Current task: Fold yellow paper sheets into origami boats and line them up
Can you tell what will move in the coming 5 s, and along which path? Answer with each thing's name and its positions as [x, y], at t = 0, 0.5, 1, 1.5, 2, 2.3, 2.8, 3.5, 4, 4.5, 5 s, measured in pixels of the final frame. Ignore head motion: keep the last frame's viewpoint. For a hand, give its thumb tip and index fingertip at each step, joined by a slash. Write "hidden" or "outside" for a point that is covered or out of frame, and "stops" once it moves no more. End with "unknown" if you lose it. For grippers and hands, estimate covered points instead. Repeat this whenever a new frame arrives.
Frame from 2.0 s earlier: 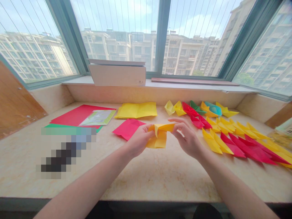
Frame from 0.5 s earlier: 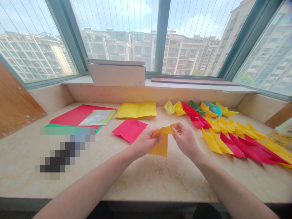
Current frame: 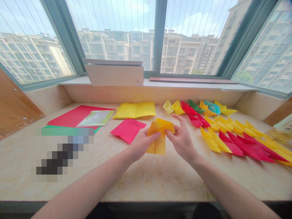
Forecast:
yellow origami paper: [159, 135] [158, 138] [158, 137] [160, 137] [156, 139] [158, 138] [160, 138] [162, 139] [166, 139] [163, 140] [166, 138]
left hand: [162, 133]/[162, 132] [162, 132]/[162, 132] [160, 129]/[156, 129] [159, 128]/[160, 129] [155, 130]/[155, 132] [157, 131]/[155, 134] [158, 130]/[159, 132] [159, 130]/[158, 130] [158, 132]/[158, 128] [157, 132]/[157, 120] [157, 133]/[161, 123]
right hand: [166, 130]/[171, 117] [161, 130]/[163, 138] [160, 131]/[164, 136] [164, 128]/[164, 134] [158, 135]/[161, 136] [161, 132]/[162, 134] [163, 129]/[164, 135] [163, 130]/[165, 124] [169, 127]/[170, 127] [171, 132]/[170, 133] [172, 131]/[172, 130]

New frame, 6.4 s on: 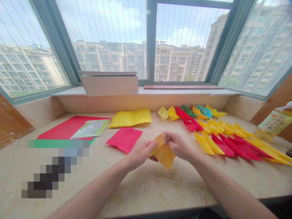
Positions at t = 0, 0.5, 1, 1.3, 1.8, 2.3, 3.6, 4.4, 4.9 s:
yellow origami paper: [163, 151] [163, 147] [164, 147] [165, 143] [164, 144] [161, 142] [150, 141] [157, 147] [159, 152]
left hand: [160, 142]/[163, 150] [159, 140]/[161, 144] [158, 139]/[160, 146] [157, 137]/[159, 144] [157, 138]/[158, 142] [154, 137]/[154, 141] [149, 132]/[149, 132] [157, 141]/[154, 143] [163, 148]/[160, 146]
right hand: [167, 144]/[167, 144] [165, 136]/[160, 125] [163, 131]/[161, 135] [165, 129]/[162, 133] [165, 129]/[163, 132] [164, 131]/[162, 133] [163, 143]/[158, 136] [165, 133]/[164, 135] [163, 133]/[163, 137]

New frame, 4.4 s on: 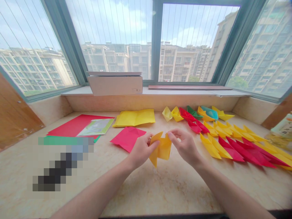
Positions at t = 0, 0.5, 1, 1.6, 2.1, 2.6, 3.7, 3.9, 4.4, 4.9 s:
yellow origami paper: [160, 148] [162, 152] [159, 145] [161, 148] [157, 142] [158, 146] [158, 148] [158, 149] [160, 151] [160, 150]
left hand: [161, 142]/[158, 143] [167, 149]/[164, 147] [161, 139]/[160, 139] [164, 145]/[162, 146] [158, 139]/[156, 138] [158, 137]/[157, 135] [158, 137]/[158, 141] [158, 139]/[157, 142] [160, 141]/[160, 144] [163, 143]/[163, 145]
right hand: [169, 134]/[167, 136] [167, 134]/[167, 137] [162, 138]/[160, 134] [164, 141]/[162, 140] [168, 137]/[163, 134] [169, 138]/[162, 137] [168, 142]/[159, 140] [169, 143]/[159, 143] [162, 145]/[159, 145] [161, 142]/[163, 139]

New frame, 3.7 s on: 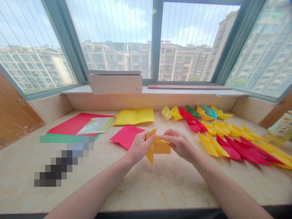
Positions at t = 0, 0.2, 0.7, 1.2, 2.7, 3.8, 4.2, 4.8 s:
yellow origami paper: [157, 146] [157, 147] [159, 149] [159, 148] [161, 151] stops
left hand: [157, 135]/[157, 139] [157, 137]/[156, 140] [159, 139]/[159, 142] [162, 141]/[161, 143] [161, 139]/[157, 135] [160, 139]/[159, 139] stops
right hand: [167, 140]/[158, 138] [168, 141]/[158, 141] [161, 143]/[158, 143] [160, 140]/[162, 137] stops

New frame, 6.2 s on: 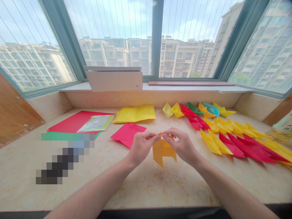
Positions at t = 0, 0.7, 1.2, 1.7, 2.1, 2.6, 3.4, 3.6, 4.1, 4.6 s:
yellow origami paper: [163, 150] [164, 150] [165, 151] [165, 151] [164, 152] [163, 145] [160, 142] [160, 143] [161, 146] [163, 145]
left hand: [163, 137]/[162, 138] [161, 138]/[165, 137] [161, 138]/[163, 140] [161, 138]/[162, 139] [161, 136]/[162, 136] [164, 139]/[164, 142] [159, 132]/[161, 133] [157, 130]/[158, 133] [153, 133]/[153, 134] [158, 133]/[158, 137]
right hand: [163, 135]/[161, 136] [163, 136]/[162, 138] [163, 138]/[163, 141] [162, 139]/[162, 142] [161, 138]/[161, 142] [166, 131]/[162, 128] [164, 135]/[159, 127] [164, 135]/[158, 128] [164, 137]/[157, 130] [165, 136]/[159, 128]

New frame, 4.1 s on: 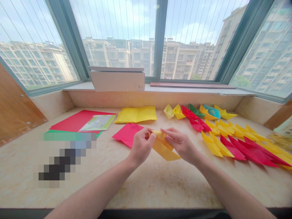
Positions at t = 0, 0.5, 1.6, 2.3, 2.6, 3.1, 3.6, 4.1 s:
yellow origami paper: [163, 146] [165, 146] [164, 140] [172, 151] [171, 152] [163, 138] [165, 139] [166, 148]
left hand: [156, 133]/[156, 135] [160, 134]/[160, 138] [155, 129]/[155, 130] [166, 146]/[171, 149] [167, 146]/[171, 151] [160, 132]/[163, 136] [164, 135]/[165, 137] [165, 139]/[165, 149]
right hand: [166, 137]/[159, 130] [167, 136]/[161, 128] [167, 140]/[163, 127] [170, 136]/[170, 136] [168, 138]/[168, 137] [175, 136]/[172, 133] [168, 137]/[166, 135] [165, 139]/[166, 139]

